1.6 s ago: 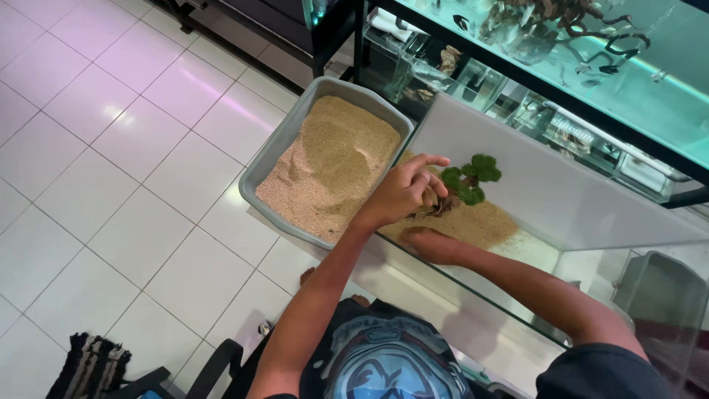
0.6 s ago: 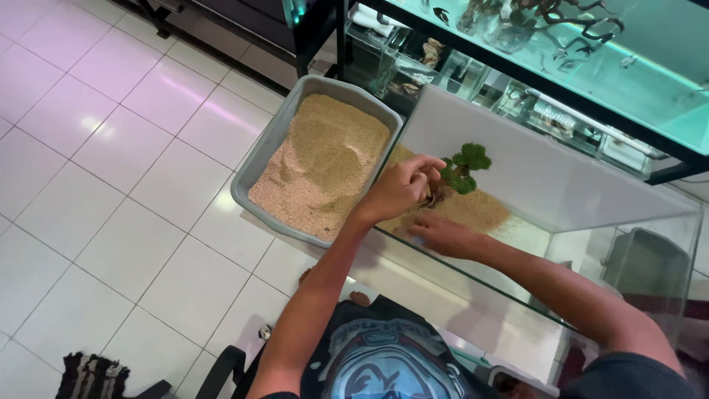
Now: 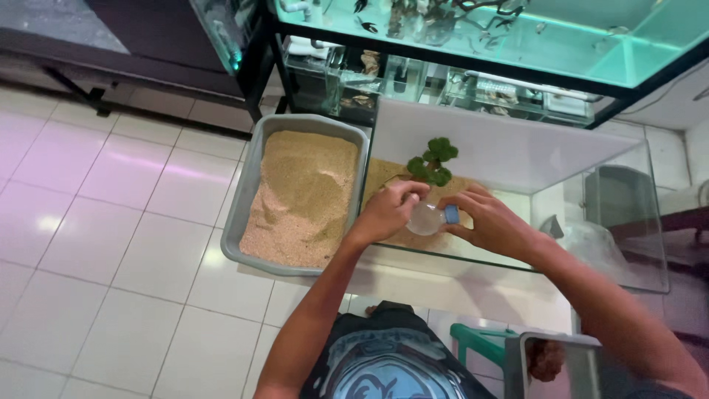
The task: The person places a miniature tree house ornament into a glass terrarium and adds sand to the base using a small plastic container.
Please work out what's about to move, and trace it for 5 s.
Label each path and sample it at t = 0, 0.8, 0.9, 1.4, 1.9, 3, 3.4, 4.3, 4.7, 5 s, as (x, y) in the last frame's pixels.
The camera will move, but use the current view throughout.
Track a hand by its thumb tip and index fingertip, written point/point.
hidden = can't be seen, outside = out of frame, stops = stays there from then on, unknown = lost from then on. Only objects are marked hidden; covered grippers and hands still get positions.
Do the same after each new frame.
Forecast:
clear cut plastic bottle scoop with blue cap: (430, 218) (385, 213) (354, 205) (293, 212) (295, 240) (265, 208) (281, 177) (444, 214) (410, 232) (400, 236)
left hand: (416, 197)/(430, 189) (373, 179)/(379, 169) (345, 170)/(354, 164) (261, 194)/(266, 189) (248, 214)/(261, 206) (233, 181)/(262, 170) (260, 138)/(288, 133) (439, 179)/(439, 195) (402, 189)/(419, 177) (402, 186)/(414, 175)
right hand: (440, 230)/(439, 205) (388, 233)/(406, 214) (359, 223)/(374, 207) (308, 219)/(302, 215) (297, 247)/(289, 242) (280, 222)/(281, 202) (295, 202)/(305, 164) (454, 230)/(455, 217) (428, 239)/(417, 230) (416, 246)/(406, 238)

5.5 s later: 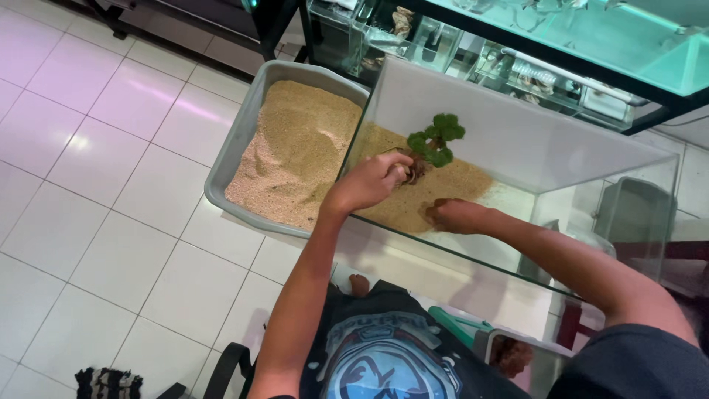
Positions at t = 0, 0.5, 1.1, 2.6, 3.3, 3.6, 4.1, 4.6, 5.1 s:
clear cut plastic bottle scoop with blue cap: (428, 216) (446, 209) (433, 215) (406, 179) (400, 147) (401, 145) stops
left hand: (399, 169)/(414, 165) (400, 169)/(413, 166) (400, 170)/(413, 167) (415, 198)/(414, 180) (412, 160)/(405, 125) (415, 159)/(405, 124) (417, 161)/(407, 127) stops
right hand: (437, 231)/(433, 221) (453, 221)/(451, 213) (437, 224)/(433, 215) (419, 201)/(429, 187) (378, 238)/(360, 221) (404, 231)/(375, 221) (370, 229)/(352, 218) (347, 211)/(343, 212) (410, 236)/(389, 225)

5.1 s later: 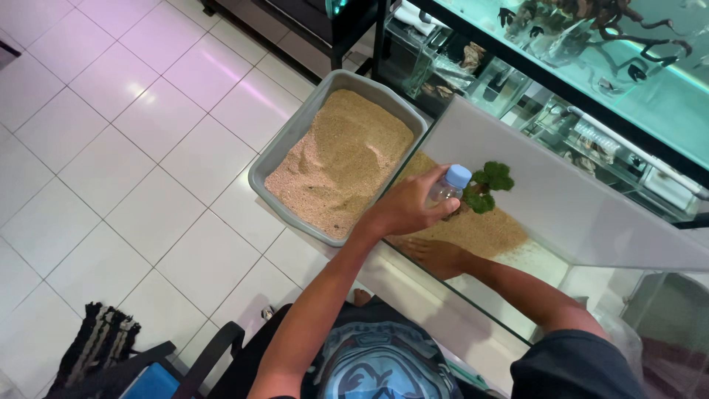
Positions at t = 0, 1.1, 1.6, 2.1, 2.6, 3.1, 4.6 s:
clear cut plastic bottle scoop with blue cap: (449, 187) (451, 189) (450, 186) (447, 188) (446, 190) (452, 190) (330, 175)
left hand: (460, 204)/(458, 169) (460, 207)/(459, 171) (459, 204)/(459, 168) (456, 206)/(454, 171) (450, 206)/(455, 174) (461, 203)/(455, 177) (297, 150)/(302, 142)
right hand: (427, 269)/(410, 252) (395, 255)/(379, 239) (438, 270)/(410, 251) (380, 236)/(375, 227) (394, 240)/(378, 232) (471, 217)/(487, 189) (329, 191)/(341, 179)

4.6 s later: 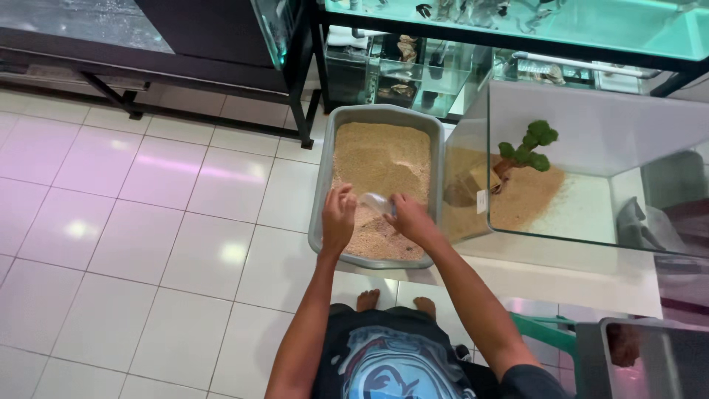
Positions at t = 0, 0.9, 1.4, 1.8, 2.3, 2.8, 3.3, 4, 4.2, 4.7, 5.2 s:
clear cut plastic bottle scoop with blue cap: (378, 204) (366, 232) (375, 201) (392, 172) (493, 156) (573, 178) (521, 204) (484, 201) (487, 199) (494, 201) (505, 198)
left hand: (355, 195)/(351, 185) (320, 206)/(335, 198) (326, 180)/(353, 171) (359, 153)/(382, 142) (458, 122)/(487, 118) (553, 125)/(576, 136) (547, 149)/(549, 150) (532, 145)/(535, 143) (531, 145)/(534, 143) (541, 145)/(542, 143) (548, 148)/(547, 145)
right hand: (385, 219)/(389, 203) (374, 233)/(372, 237) (396, 201)/(388, 206) (419, 168)/(407, 177) (529, 149)/(512, 174) (605, 173)/(600, 194) (542, 201)/(543, 205) (493, 193)/(510, 202) (492, 190)/(513, 199) (501, 188)/(519, 203) (515, 188)/(530, 198)

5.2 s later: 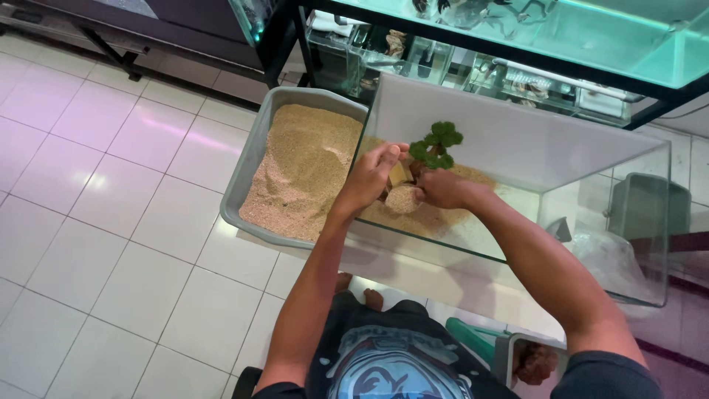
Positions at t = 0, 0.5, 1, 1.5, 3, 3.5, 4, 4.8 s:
clear cut plastic bottle scoop with blue cap: (404, 198) (417, 203) (399, 204) (403, 197) (399, 204) (389, 208) (385, 195) (400, 193)
left hand: (397, 148)/(410, 147) (402, 154)/(413, 153) (402, 155)/(414, 152) (405, 155)/(416, 152) (400, 153)/(411, 151) (400, 153)/(412, 149) (395, 148)/(408, 142) (372, 140)/(382, 130)
right hand: (413, 190)/(430, 202) (426, 199)/(443, 203) (404, 198)/(422, 206) (412, 195)/(426, 200) (407, 195)/(419, 202) (400, 203)/(416, 208) (392, 194)/(410, 196) (410, 184)/(424, 197)

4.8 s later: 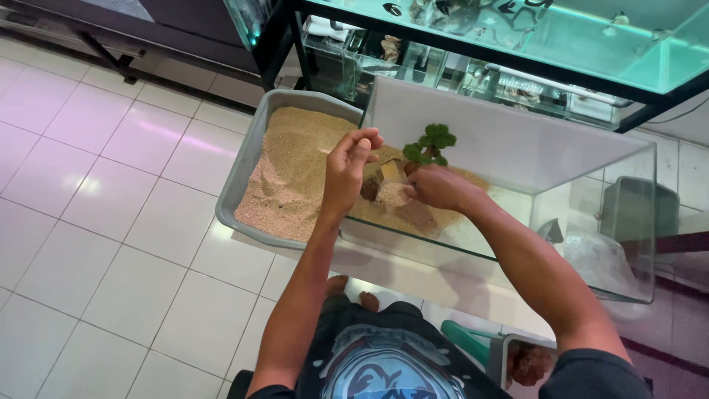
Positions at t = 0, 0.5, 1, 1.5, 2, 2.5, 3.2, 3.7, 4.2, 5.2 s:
clear cut plastic bottle scoop with blue cap: (394, 194) (398, 189) (391, 194) (376, 197) (386, 200) (404, 186) (392, 188) (402, 166) (407, 154) (276, 161)
left hand: (367, 141)/(377, 131) (379, 150)/(376, 138) (383, 156)/(381, 142) (381, 150)/(380, 140) (378, 149)/(381, 141) (378, 150)/(381, 142) (377, 149)/(381, 140) (373, 147)/(378, 138) (385, 154)/(383, 139) (261, 143)/(266, 144)
right hand: (405, 185)/(418, 198) (406, 185)/(419, 194) (398, 190)/(411, 198) (379, 204)/(391, 200) (392, 207)/(400, 203) (413, 198)/(426, 194) (406, 204)/(396, 176) (415, 164)/(412, 155) (425, 144)/(415, 147) (282, 177)/(290, 151)

